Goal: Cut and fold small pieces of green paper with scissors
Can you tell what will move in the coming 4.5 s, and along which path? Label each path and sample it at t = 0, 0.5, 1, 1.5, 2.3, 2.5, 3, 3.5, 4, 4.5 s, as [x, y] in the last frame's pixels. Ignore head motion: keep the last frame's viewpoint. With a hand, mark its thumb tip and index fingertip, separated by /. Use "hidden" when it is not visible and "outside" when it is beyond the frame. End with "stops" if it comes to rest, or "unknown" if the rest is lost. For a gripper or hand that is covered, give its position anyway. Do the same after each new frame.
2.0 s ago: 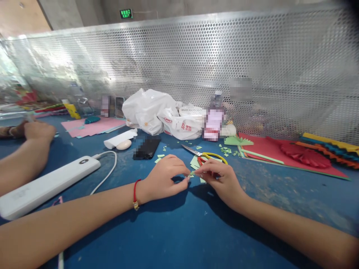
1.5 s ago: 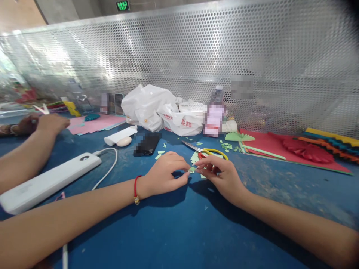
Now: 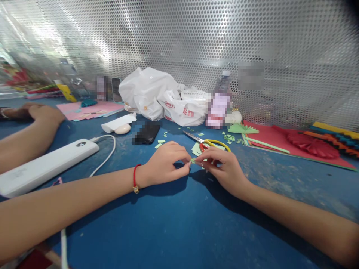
left hand: [189, 164]/[190, 166] [191, 166]/[188, 170] [192, 168]/[191, 170] [192, 165]/[191, 168] [195, 165]/[192, 169] [195, 165]/[192, 170] [194, 169]/[192, 170] [194, 164]/[192, 171] [194, 161]/[192, 167] [195, 169]/[192, 174]
right hand: [199, 162]/[196, 163] [198, 162]/[200, 160] [198, 164]/[200, 163] [196, 162]/[201, 161] [195, 164]/[203, 161] [194, 165]/[203, 161] [194, 165]/[198, 164] [195, 164]/[199, 163] [200, 154]/[199, 159] [195, 166]/[198, 172]

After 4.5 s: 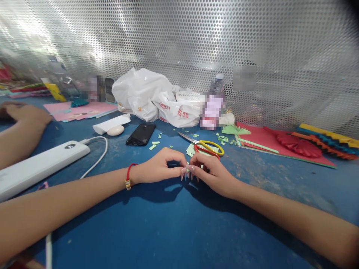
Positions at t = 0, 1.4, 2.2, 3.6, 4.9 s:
small folded green paper piece: [187, 169] [184, 177] [187, 165] [186, 156] [187, 170]
left hand: [189, 170]/[186, 176] [191, 180]/[178, 181] [192, 168]/[182, 171] [189, 160]/[189, 155] [190, 172]/[196, 146]
right hand: [188, 168]/[191, 173] [184, 174]/[186, 176] [227, 129]/[223, 134] [227, 131]/[228, 132] [186, 165]/[188, 172]

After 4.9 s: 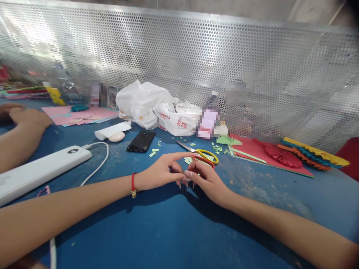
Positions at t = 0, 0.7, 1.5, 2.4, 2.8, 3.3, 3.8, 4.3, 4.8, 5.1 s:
small folded green paper piece: [186, 176] [185, 172] [184, 179] [186, 184] [187, 179] [187, 178] [187, 185] [187, 178] stops
left hand: [189, 178]/[195, 155] [187, 166]/[198, 158] [188, 174]/[200, 168] [192, 179]/[199, 166] [191, 174]/[199, 158] [191, 175]/[200, 160] [195, 178]/[200, 159] [191, 173]/[198, 158] [191, 180]/[198, 155] [192, 181]/[198, 156]
right hand: [185, 172]/[187, 178] [187, 173]/[187, 179] [183, 183]/[183, 186] [182, 186]/[197, 188] [184, 183]/[192, 186] [185, 182]/[186, 187] [182, 190]/[193, 193] [185, 179]/[190, 184] [188, 171]/[194, 176] [188, 170]/[195, 178]

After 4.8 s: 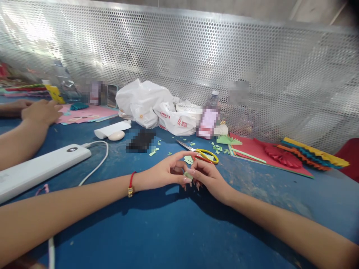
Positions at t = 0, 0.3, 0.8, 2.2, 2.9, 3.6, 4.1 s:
small folded green paper piece: [188, 175] [188, 176] [189, 181] [183, 170] [183, 173] [187, 163] [188, 163]
left hand: [191, 179]/[198, 155] [192, 180]/[198, 155] [189, 179]/[197, 160] [183, 171]/[190, 152] [185, 174]/[192, 158] [188, 167]/[184, 167] [185, 167]/[185, 167]
right hand: [188, 170]/[194, 176] [188, 170]/[195, 178] [186, 171]/[193, 178] [188, 171]/[189, 170] [187, 172]/[192, 172] [192, 165]/[195, 161] [193, 165]/[192, 166]

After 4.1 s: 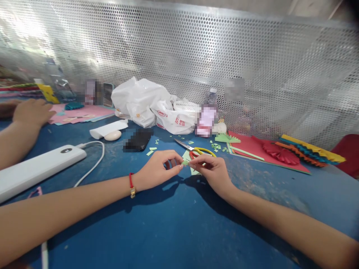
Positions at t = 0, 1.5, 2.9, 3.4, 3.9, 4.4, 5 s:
small folded green paper piece: [186, 162] [185, 169] [185, 168] [188, 166] [187, 165] [188, 169] [184, 173]
left hand: [183, 166]/[183, 167] [182, 172]/[183, 174] [185, 170]/[185, 173] [186, 167]/[187, 170] [185, 166]/[188, 171] [190, 173]/[184, 177] [188, 175]/[180, 180]
right hand: [191, 165]/[190, 165] [188, 170]/[189, 168] [186, 168]/[189, 168] [187, 165]/[191, 166] [189, 164]/[192, 167] [187, 169]/[188, 171] [183, 170]/[187, 173]

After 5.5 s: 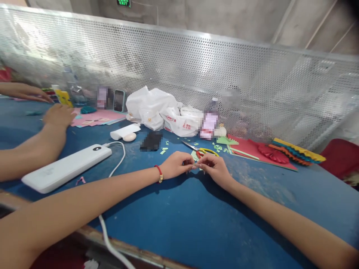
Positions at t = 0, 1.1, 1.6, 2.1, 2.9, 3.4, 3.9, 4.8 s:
small folded green paper piece: [196, 165] [227, 144] [218, 138] [214, 138] hidden hidden hidden hidden
left hand: [197, 167]/[192, 169] [197, 173]/[200, 168] [198, 178]/[204, 166] [194, 176]/[200, 165] [193, 176]/[200, 168] [194, 176]/[199, 164] [193, 175]/[200, 162] [188, 161]/[192, 159]
right hand: [195, 164]/[198, 166] [228, 144]/[224, 142] [216, 138]/[217, 136] [213, 136]/[215, 133] [216, 143]/[215, 145] [207, 156]/[208, 153] [204, 159]/[201, 151] [202, 156]/[200, 154]

